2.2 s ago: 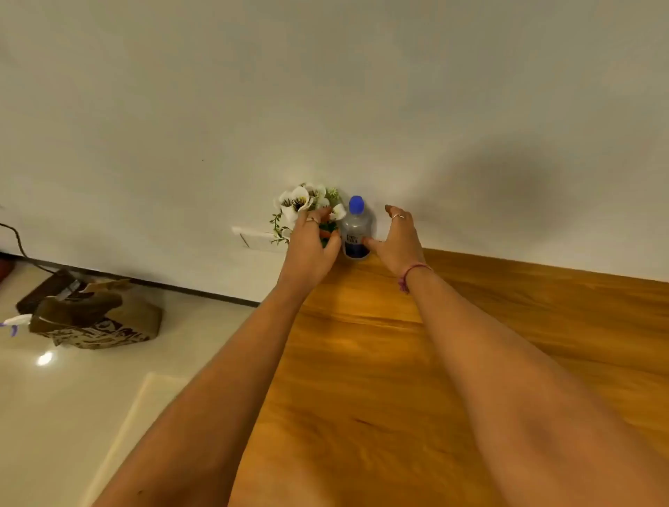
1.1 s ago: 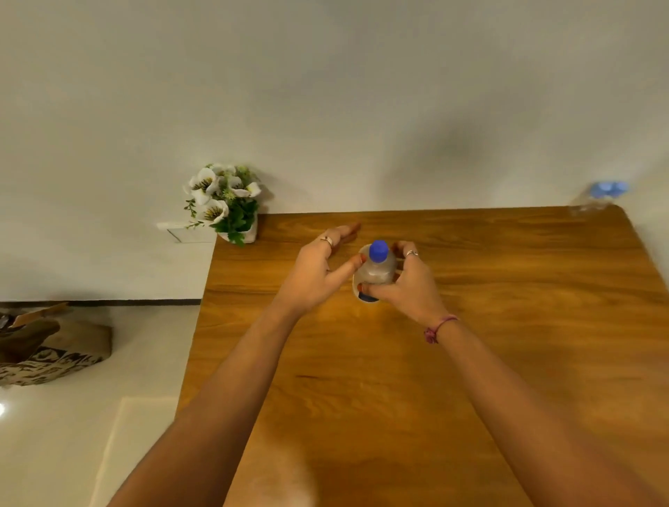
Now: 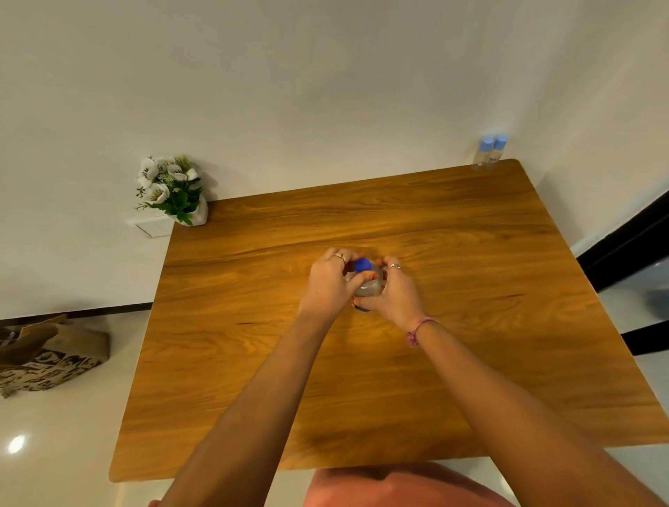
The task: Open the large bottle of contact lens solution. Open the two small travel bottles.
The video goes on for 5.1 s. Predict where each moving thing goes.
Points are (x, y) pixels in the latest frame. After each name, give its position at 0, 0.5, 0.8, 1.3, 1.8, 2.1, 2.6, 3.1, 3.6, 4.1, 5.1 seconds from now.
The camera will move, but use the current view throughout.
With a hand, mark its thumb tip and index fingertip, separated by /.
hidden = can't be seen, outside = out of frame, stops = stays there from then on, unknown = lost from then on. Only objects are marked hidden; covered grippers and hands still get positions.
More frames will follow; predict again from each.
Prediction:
dark blue cap: (363, 266) (365, 267) (366, 268) (364, 266) (356, 261) (324, 284) (336, 311) stops
small clear travel bottle: (495, 155) (495, 155) (495, 155) (495, 155) (495, 155) (495, 155) (495, 155) (495, 155) hidden hidden (373, 170)
light blue cap: (501, 141) (501, 141) (501, 141) (501, 141) (501, 141) (501, 141) (501, 141) (501, 141) (501, 141) (474, 139) (388, 134)
left hand: (370, 272)/(357, 257) (363, 270)/(371, 250) (375, 281)/(375, 236) (369, 279)/(370, 239) (372, 265)/(354, 257) (336, 287)/(328, 271) (343, 318)/(329, 301) (306, 288)/(307, 267) (383, 165)/(386, 153) (394, 172)/(397, 160) (379, 170)/(364, 146)
right hand: (349, 300)/(375, 262) (350, 300)/(375, 266) (350, 299)/(376, 263) (351, 298)/(376, 263) (350, 301)/(377, 267) (349, 303)/(377, 263) (351, 299)/(380, 261) (407, 282)/(413, 246) (490, 142)/(498, 128) (479, 147)/(489, 139) (389, 127)/(387, 124)

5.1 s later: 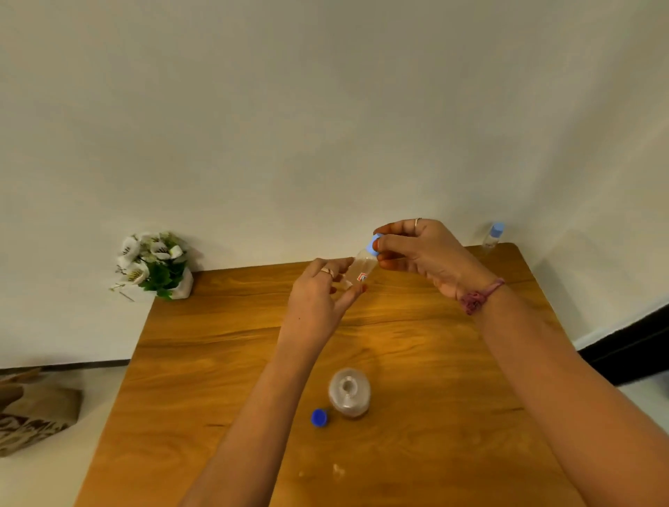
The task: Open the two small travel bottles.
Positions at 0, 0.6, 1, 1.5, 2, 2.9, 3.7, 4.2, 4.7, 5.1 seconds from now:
small clear travel bottle: (361, 269) (272, 327) (248, 378) (249, 392) (259, 403) (296, 462) (311, 463) stops
light blue cap: (374, 246) (263, 306) (239, 356) (239, 373) (250, 384) (337, 467) stops
small clear travel bottle: (490, 241) (490, 241) (490, 241) (490, 241) (490, 241) (490, 241) (490, 241) (490, 241) (490, 241) (446, 250)
left hand: (364, 283)/(350, 253) (271, 351)/(259, 321) (243, 402)/(235, 363) (247, 416)/(237, 378) (257, 426)/(247, 388) (304, 479)/(290, 446) (301, 490)/(291, 437) (294, 377)/(290, 352) (371, 281)/(366, 261) (389, 274)/(387, 255)
right hand: (375, 243)/(373, 236) (250, 320)/(252, 300) (212, 375)/(236, 341) (217, 405)/(240, 360) (225, 419)/(245, 370) (327, 480)/(335, 447) (352, 477)/(354, 441) (413, 396)/(411, 379) (496, 247)/(501, 236) (492, 237)/(492, 223)

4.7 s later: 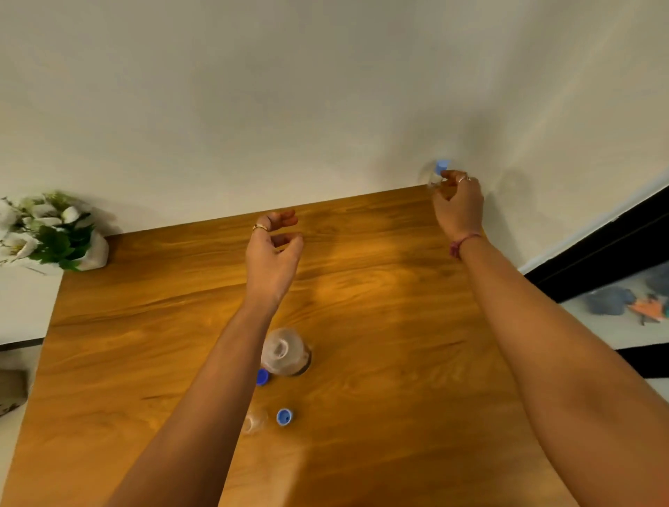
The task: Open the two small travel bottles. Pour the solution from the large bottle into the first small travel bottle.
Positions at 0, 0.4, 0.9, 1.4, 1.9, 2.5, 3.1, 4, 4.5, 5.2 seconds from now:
small clear travel bottle: (435, 181) (388, 193) (313, 212) (227, 263) (173, 326) (155, 380) (245, 402) (321, 407) (315, 416) (315, 416)
light blue cap: (441, 166) (440, 167) (328, 190) (218, 236) (113, 332) (89, 404) (282, 358) (351, 402) stops
left hand: (300, 233)/(292, 211) (320, 223)/(317, 202) (324, 228)/(301, 199) (227, 292)/(214, 270) (163, 380)/(144, 346) (155, 428)/(126, 407) (258, 430)/(242, 398) (329, 411)/(310, 388) (320, 439)/(292, 394) (265, 438)/(240, 399)
right hand: (436, 185)/(443, 172) (436, 174)/(437, 158) (327, 179)/(324, 176) (210, 278)/(154, 206) (87, 351)/(106, 309) (87, 417)/(64, 352) (278, 375)/(276, 331) (348, 408)/(352, 378) (368, 418)/(355, 372) (282, 386)/(300, 321)

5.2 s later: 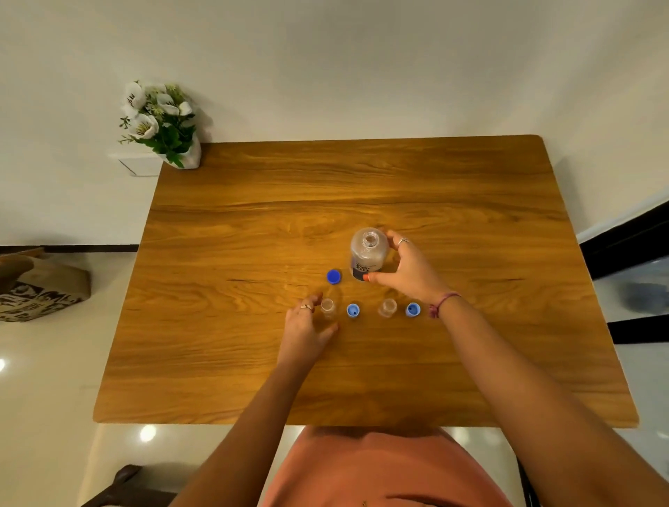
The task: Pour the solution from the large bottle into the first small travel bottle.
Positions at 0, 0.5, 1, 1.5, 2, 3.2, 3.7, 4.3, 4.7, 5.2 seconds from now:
large clear solution bottle: (369, 254) (372, 247) (399, 131) outside outside outside outside outside outside outside
small clear travel bottle: (329, 308) (330, 277) (348, 150) outside outside outside outside outside outside outside
left hand: (337, 324)/(316, 291) (340, 288)/(327, 273) (354, 177)/(333, 147) (349, 39)/outside outside outside outside outside outside outside
right hand: (363, 278)/(382, 230) (355, 264)/(381, 225) (373, 162)/(406, 91) outside outside outside outside outside unknown

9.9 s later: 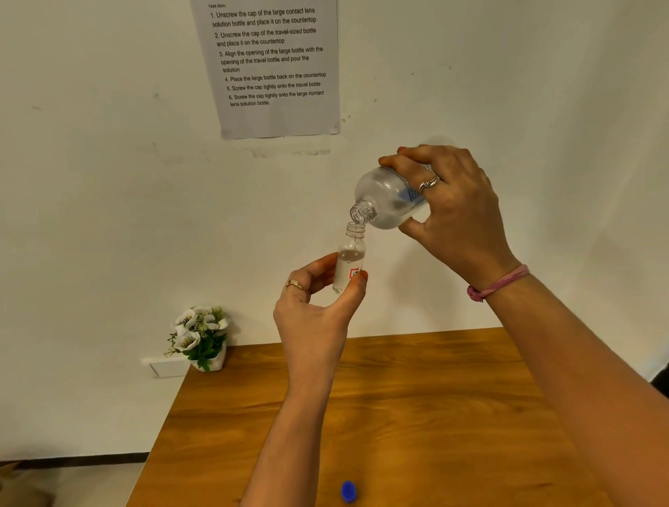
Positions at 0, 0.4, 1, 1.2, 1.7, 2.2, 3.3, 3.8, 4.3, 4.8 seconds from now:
large clear solution bottle: (392, 195) (392, 196) (393, 197) (392, 198) (390, 199) (390, 198) (388, 201) (377, 230) (373, 306) (397, 385)
small clear travel bottle: (350, 258) (351, 258) (351, 259) (351, 259) (349, 259) (350, 259) (346, 262) (339, 278) (325, 349) (337, 466)
left hand: (364, 269)/(340, 254) (364, 270)/(340, 253) (365, 272)/(342, 255) (365, 271)/(340, 255) (362, 271)/(339, 255) (362, 271)/(339, 253) (360, 274)/(337, 258) (351, 289)/(328, 274) (334, 363)/(315, 344) (343, 482)/(331, 461)
right hand: (394, 211)/(394, 157) (394, 211)/(394, 157) (394, 212)/(393, 160) (393, 213)/(392, 159) (391, 213)/(390, 160) (390, 213)/(391, 159) (390, 215)/(387, 162) (374, 253)/(376, 197) (357, 332)/(376, 276) (377, 403)/(405, 353)

